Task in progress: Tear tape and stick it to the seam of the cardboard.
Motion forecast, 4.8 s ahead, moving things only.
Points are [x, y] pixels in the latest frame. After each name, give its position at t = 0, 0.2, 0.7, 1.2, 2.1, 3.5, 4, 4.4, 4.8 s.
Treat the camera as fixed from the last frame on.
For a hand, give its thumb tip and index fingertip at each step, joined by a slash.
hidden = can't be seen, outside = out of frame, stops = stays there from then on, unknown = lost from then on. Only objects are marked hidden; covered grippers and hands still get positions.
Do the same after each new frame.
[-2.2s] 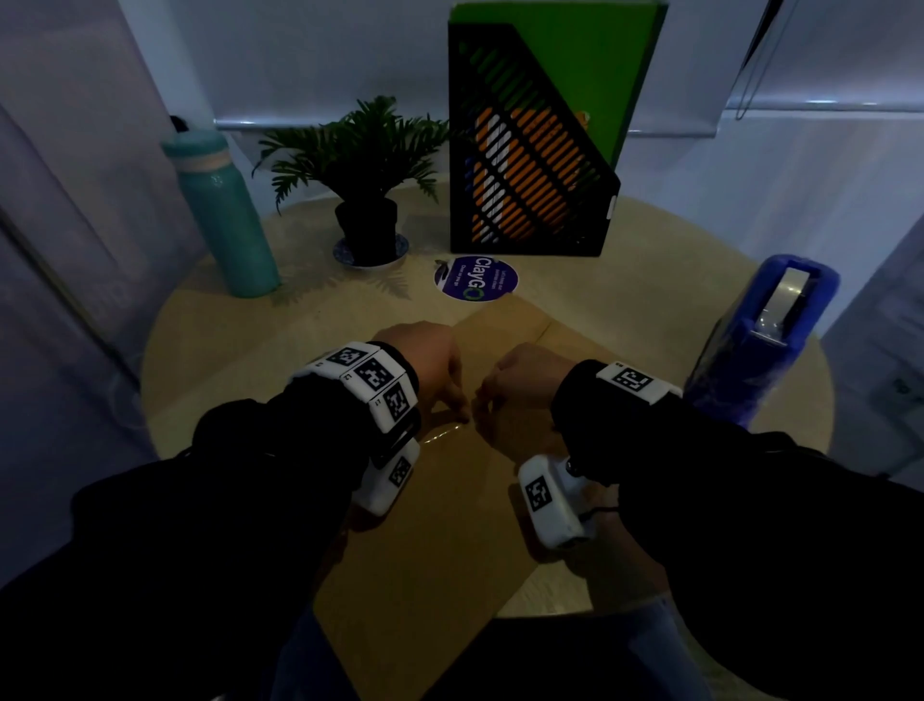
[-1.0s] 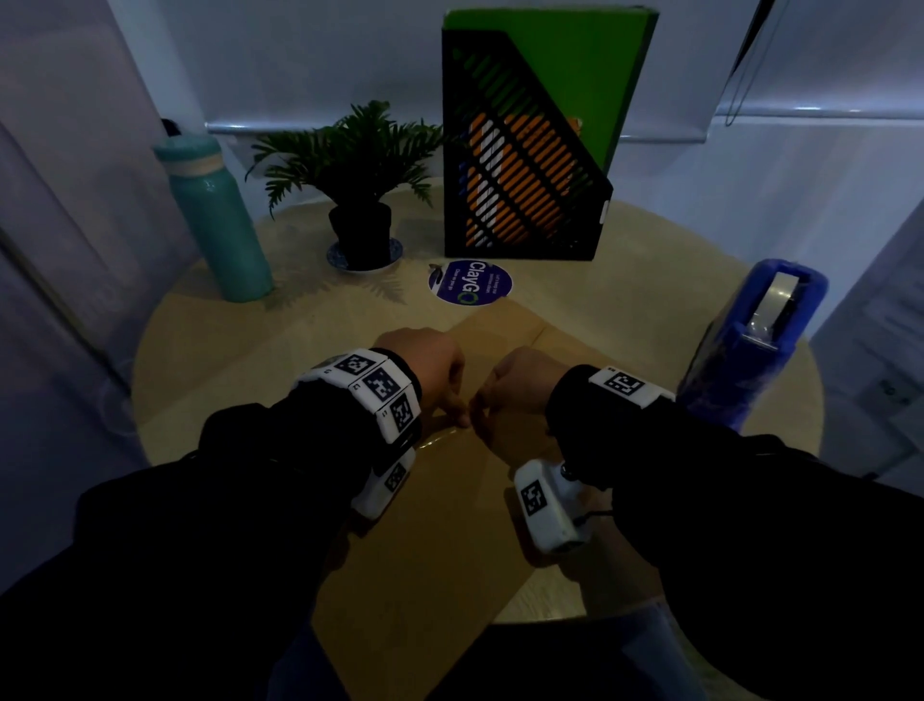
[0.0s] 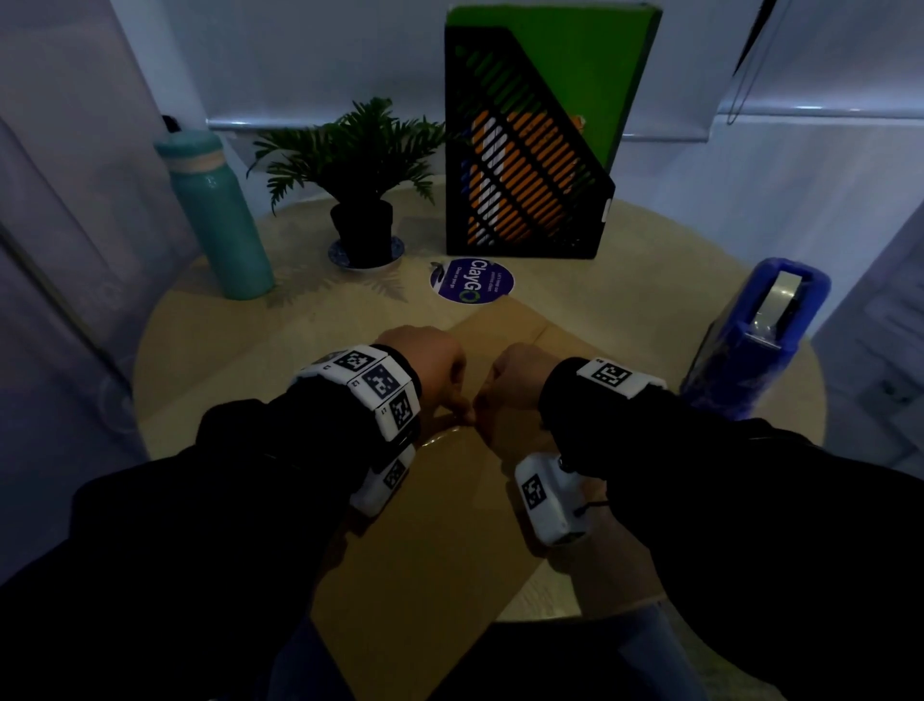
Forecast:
brown cardboard sheet: [437, 503] [437, 503] [437, 503] [437, 503] [437, 503] [448, 519] [444, 519] [434, 524] [498, 377]
left hand: [475, 417]/[448, 394] [480, 414]/[450, 393] [480, 421]/[452, 396] [464, 411]/[451, 394] [465, 423]/[450, 384] [472, 452]/[465, 438] [476, 440]/[471, 433] [455, 434]/[442, 443] [462, 300]/[481, 309]
right hand: [475, 401]/[491, 403] [476, 400]/[492, 399] [481, 397]/[519, 390] [500, 422]/[473, 400] [516, 433]/[487, 405] [501, 440]/[491, 408] [527, 420]/[491, 398] [523, 422]/[497, 408] [571, 338]/[534, 326]

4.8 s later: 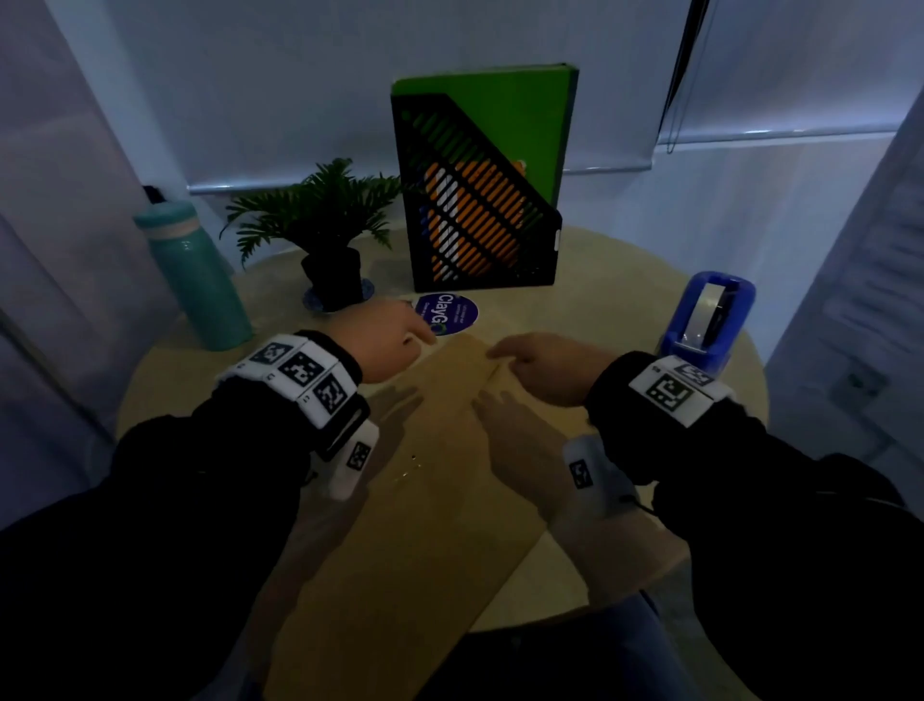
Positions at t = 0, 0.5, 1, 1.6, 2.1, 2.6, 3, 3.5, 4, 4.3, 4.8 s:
strip of clear tape: hidden hidden hidden hidden hidden hidden hidden [692, 352] [690, 355] [691, 356] [621, 326]
left hand: [416, 334]/[436, 340] [595, 333]/[592, 332] [690, 313]/[679, 349] [687, 320]/[689, 345] [701, 325]/[699, 340] [706, 309]/[705, 325] [690, 341]/[689, 357] [693, 349]/[690, 359] [683, 358]/[678, 372] [681, 364]/[672, 376] [621, 309]/[636, 336]
right hand: [518, 360]/[487, 351] [607, 310]/[631, 290] [699, 272]/[734, 312] [699, 256]/[713, 304] [692, 261]/[719, 298] [688, 263]/[725, 303] [691, 266]/[730, 311] [691, 270]/[730, 309] [687, 271]/[728, 309] [690, 273]/[732, 311] [694, 260]/[740, 238]

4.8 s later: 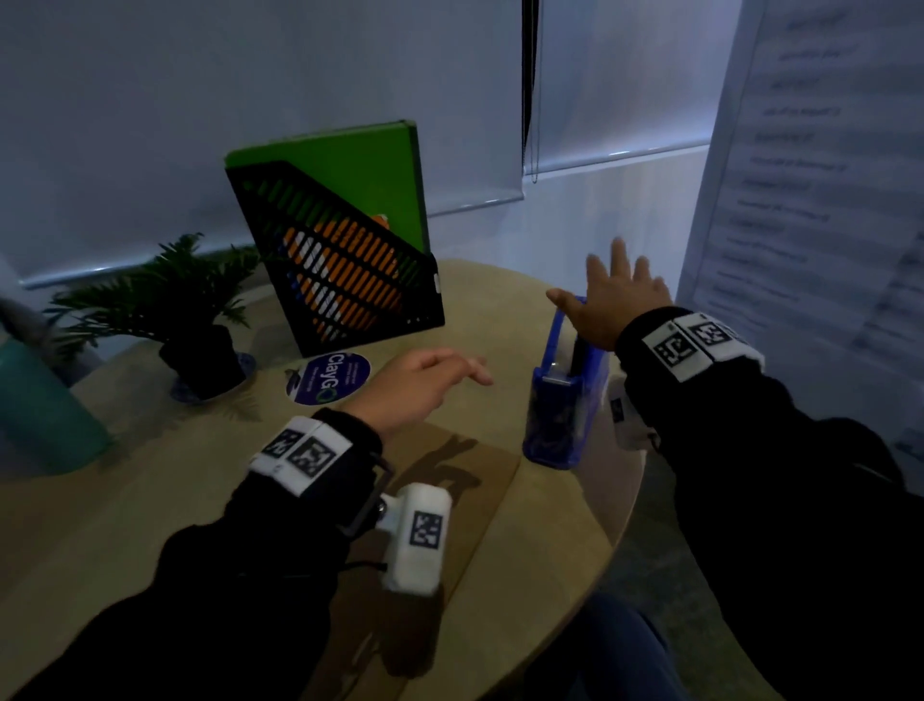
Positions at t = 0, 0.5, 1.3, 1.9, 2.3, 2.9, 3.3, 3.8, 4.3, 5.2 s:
strip of clear tape: [484, 377] [357, 385] [294, 415] [282, 427] [339, 424] [357, 473] [340, 490] [338, 495] [341, 495] [341, 503]
left hand: [481, 359]/[500, 384] [339, 382]/[372, 390] [276, 437]/[306, 423] [270, 439]/[299, 429] [277, 473]/[310, 469] [305, 501]/[333, 500] [307, 507]/[329, 500] [309, 508]/[328, 500] [313, 505]/[329, 500] [338, 513]/[324, 504]
right hand: [550, 294]/[590, 266] [364, 355]/[372, 374] [291, 401]/[303, 403] [280, 423]/[287, 420] [334, 411]/[350, 421] [355, 445]/[370, 453] [343, 467]/[368, 472] [339, 478]/[364, 476] [338, 488]/[362, 484] [334, 490]/[365, 486]

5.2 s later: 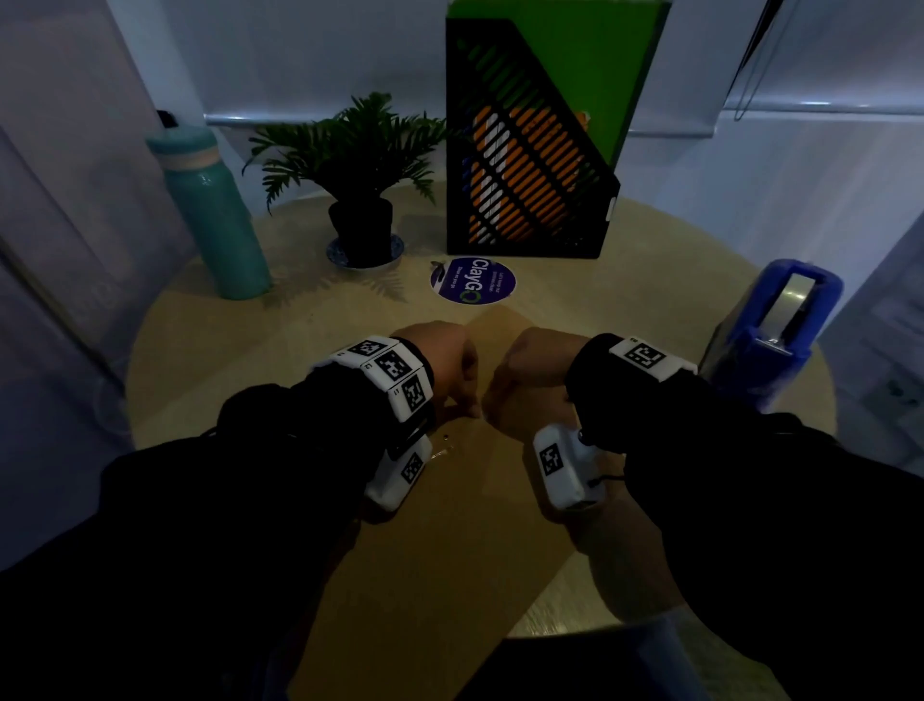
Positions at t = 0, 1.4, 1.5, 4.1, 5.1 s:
brown cardboard sheet: [432, 500] [432, 500] [432, 500] [401, 487] [409, 488]
left hand: [479, 410]/[465, 398] [475, 408]/[466, 399] [472, 410]/[466, 399] [476, 440]/[459, 411] [458, 421]/[462, 395]
right hand: [482, 388]/[509, 393] [487, 389]/[515, 390] [486, 389]/[519, 388] [522, 408]/[504, 387] [522, 387]/[496, 381]

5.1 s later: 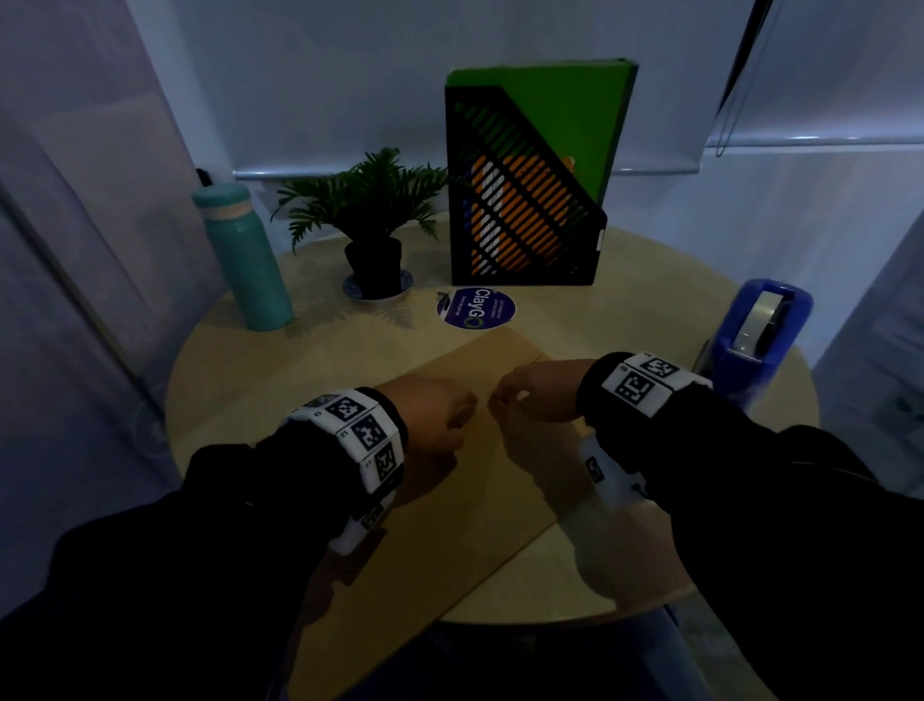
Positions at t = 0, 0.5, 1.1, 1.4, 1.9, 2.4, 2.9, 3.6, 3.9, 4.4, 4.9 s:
brown cardboard sheet: [419, 499] [419, 496] [413, 494] [416, 499] [447, 396] stops
strip of clear tape: hidden hidden hidden hidden hidden hidden hidden hidden hidden [748, 348] [742, 366]
left hand: [462, 432]/[466, 410] [462, 437]/[447, 436] [452, 427]/[435, 443] [461, 426]/[435, 442] [528, 299]/[535, 308] [703, 312]/[680, 329] [740, 324]/[720, 365] [767, 321]/[753, 342] [765, 322]/[744, 337] [754, 340]/[749, 363] [741, 357]/[745, 380]
right hand: [521, 400]/[498, 397] [525, 400]/[503, 398] [521, 402]/[518, 423] [518, 412]/[519, 416] [599, 332]/[598, 301] [712, 279]/[741, 276] [754, 275]/[746, 309] [753, 268]/[756, 302] [746, 273]/[758, 311] [738, 275]/[766, 318] [744, 274]/[746, 297]

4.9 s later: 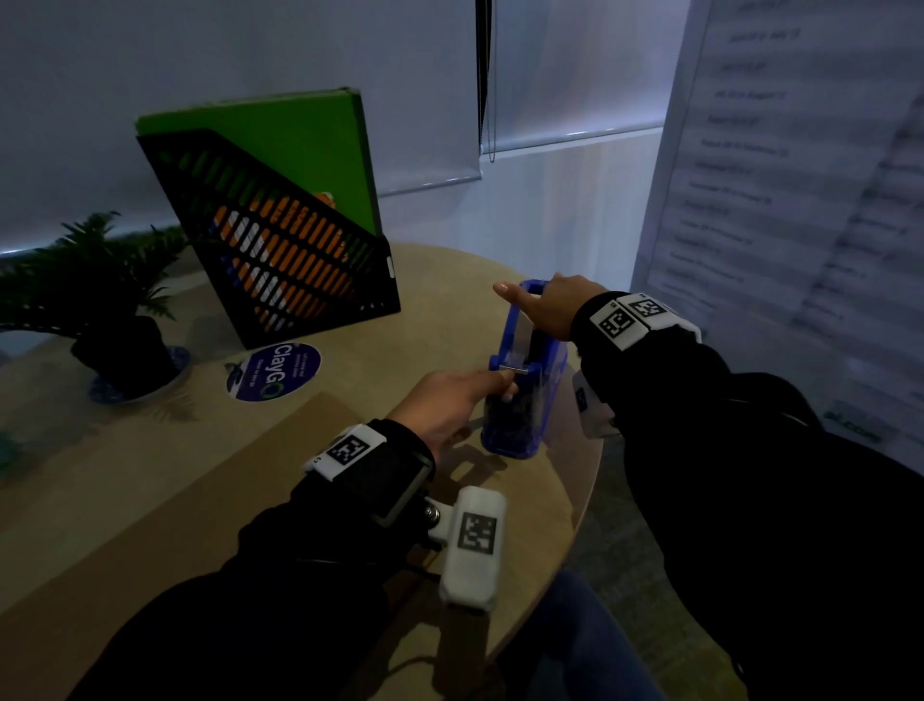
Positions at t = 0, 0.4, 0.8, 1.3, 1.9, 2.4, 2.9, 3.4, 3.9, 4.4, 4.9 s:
strip of clear tape: [513, 380] [511, 389] [511, 388] [508, 387] [466, 366] [338, 363] [232, 403] [189, 416] [233, 399] [268, 366] [329, 395]
left hand: [510, 372]/[518, 393] [509, 377]/[519, 376] [509, 384]/[514, 398] [505, 384]/[493, 409] [471, 361]/[483, 377] [329, 379]/[352, 379] [225, 428]/[252, 410] [197, 445]/[223, 427] [228, 433]/[251, 403] [264, 432]/[264, 383] [273, 499]/[296, 489]
right hand: [502, 285]/[519, 301] [497, 290]/[551, 324] [498, 292]/[546, 313] [509, 290]/[504, 272] [503, 282]/[536, 308] [364, 314]/[373, 323] [221, 395]/[242, 409] [192, 393]/[206, 404] [222, 374]/[233, 377] [266, 347]/[276, 355] [323, 381]/[346, 393]

